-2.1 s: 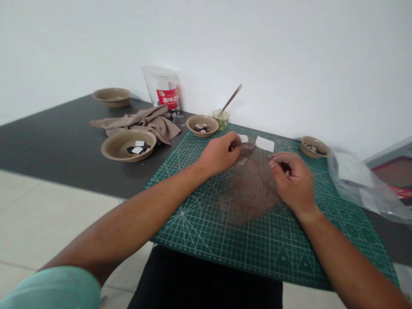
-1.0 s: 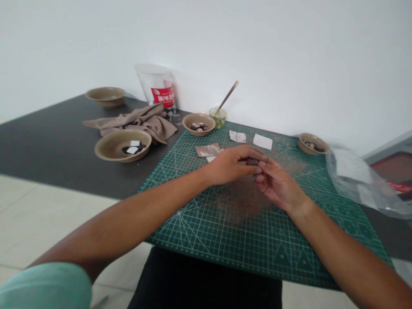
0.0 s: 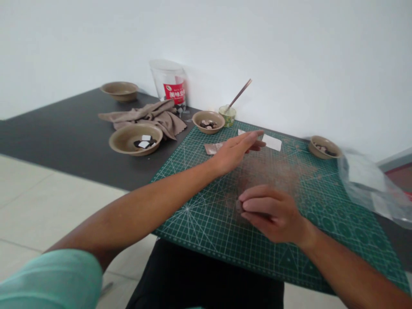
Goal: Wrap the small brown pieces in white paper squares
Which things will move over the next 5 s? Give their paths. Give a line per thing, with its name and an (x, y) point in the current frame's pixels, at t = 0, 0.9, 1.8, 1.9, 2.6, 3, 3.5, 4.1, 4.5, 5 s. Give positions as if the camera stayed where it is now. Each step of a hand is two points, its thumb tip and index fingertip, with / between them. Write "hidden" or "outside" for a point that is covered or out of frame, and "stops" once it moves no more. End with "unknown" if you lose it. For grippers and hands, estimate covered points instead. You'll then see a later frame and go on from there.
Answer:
small round brown piece: (239, 206) (258, 172) (266, 166) (265, 166) (263, 169) (263, 167) (263, 167) hidden hidden hidden
left hand: (256, 134)/(265, 133) (262, 143)/(263, 152) (266, 165)/(267, 167) (265, 165)/(267, 168) (265, 170)/(268, 172) (265, 166)/(268, 170) (263, 177)/(269, 171) (253, 152)/(260, 152) (253, 142)/(252, 149) (247, 136)/(247, 143)
right hand: (246, 215)/(242, 213) (261, 180)/(261, 177) (266, 173)/(269, 162) (265, 174)/(268, 163) (260, 176)/(262, 164) (261, 176)/(263, 163) (263, 175)/(264, 163) (269, 163)/(273, 147) (268, 149)/(273, 137) (275, 146)/(275, 137)

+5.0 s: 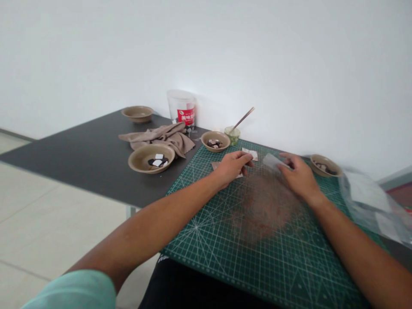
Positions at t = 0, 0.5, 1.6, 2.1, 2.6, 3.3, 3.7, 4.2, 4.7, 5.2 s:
small round brown piece: hidden hidden (263, 182) (265, 183) (265, 183) (268, 187) (263, 194) (264, 208) (260, 208) (260, 208)
white paper square marked 320 on the back: (274, 164) (256, 206) (262, 206) (262, 208) stops
left hand: (253, 156)/(253, 162) (256, 158)/(255, 163) (264, 181)/(272, 178) (264, 183)/(273, 180) (265, 184)/(273, 179) (267, 196)/(281, 181) (266, 208)/(284, 188) (249, 195)/(256, 195) (246, 215)/(252, 198) (248, 215)/(254, 197)
right hand: (279, 165)/(278, 156) (273, 212)/(265, 220) (267, 204)/(258, 191) (267, 206)/(258, 195) (267, 208)/(258, 197) (275, 196)/(270, 183) (268, 204)/(260, 191) (260, 214)/(266, 210) (263, 213)/(257, 209) (264, 212)/(258, 211)

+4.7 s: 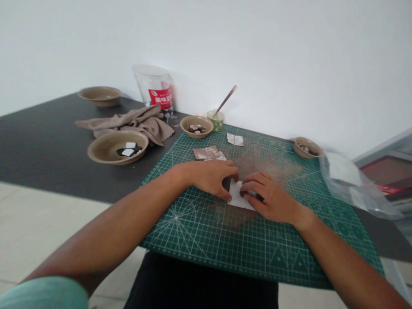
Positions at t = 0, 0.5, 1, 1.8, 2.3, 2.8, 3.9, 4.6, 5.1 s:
right hand: (247, 197)/(240, 195) (248, 196)/(242, 196) (247, 198)/(242, 199) (245, 199)/(244, 203) (245, 194)/(245, 197) (244, 200)/(245, 203) (246, 200)/(245, 204) (246, 196)/(246, 201) (248, 194)/(246, 198)

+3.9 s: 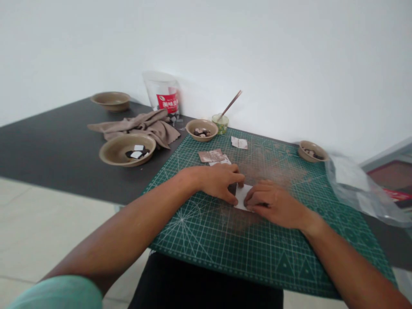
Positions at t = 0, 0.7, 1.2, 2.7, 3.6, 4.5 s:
small round brown piece: (247, 203) (248, 195) (247, 194) (253, 189) (246, 192) (252, 194)

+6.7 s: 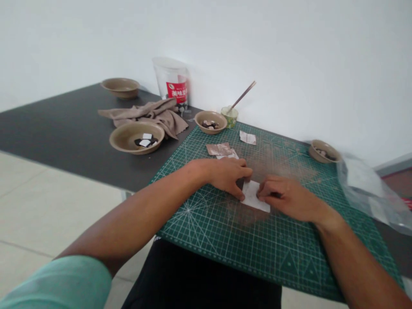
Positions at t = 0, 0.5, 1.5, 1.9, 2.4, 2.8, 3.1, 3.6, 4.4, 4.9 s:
small round brown piece: (259, 195) (249, 195) (252, 199) (250, 191) (261, 186) (263, 194) (261, 184) (259, 203) (253, 196) (258, 185)
right hand: (258, 198)/(257, 202) (257, 197)/(255, 202) (258, 199)/(257, 204) (258, 193)/(257, 199) (261, 192)/(262, 196) (262, 196)/(262, 200) (261, 190)/(262, 195) (261, 200)/(260, 206) (259, 197)/(257, 202) (262, 190)/(262, 195)

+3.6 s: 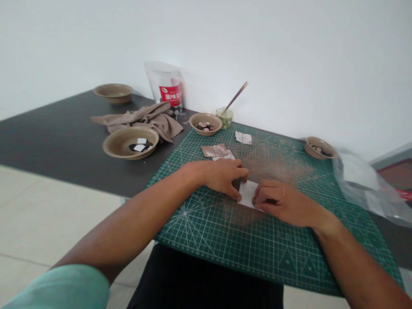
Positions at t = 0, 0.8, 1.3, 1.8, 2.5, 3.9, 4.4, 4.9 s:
small round brown piece: (255, 202) (248, 195) (253, 184) (258, 196) (256, 190) (253, 185) stops
right hand: (256, 199)/(256, 205) (254, 196)/(253, 201) (257, 189)/(257, 193) (256, 197)/(258, 200) (255, 194)/(256, 198) (255, 190)/(253, 193) (260, 226)/(254, 201) unknown

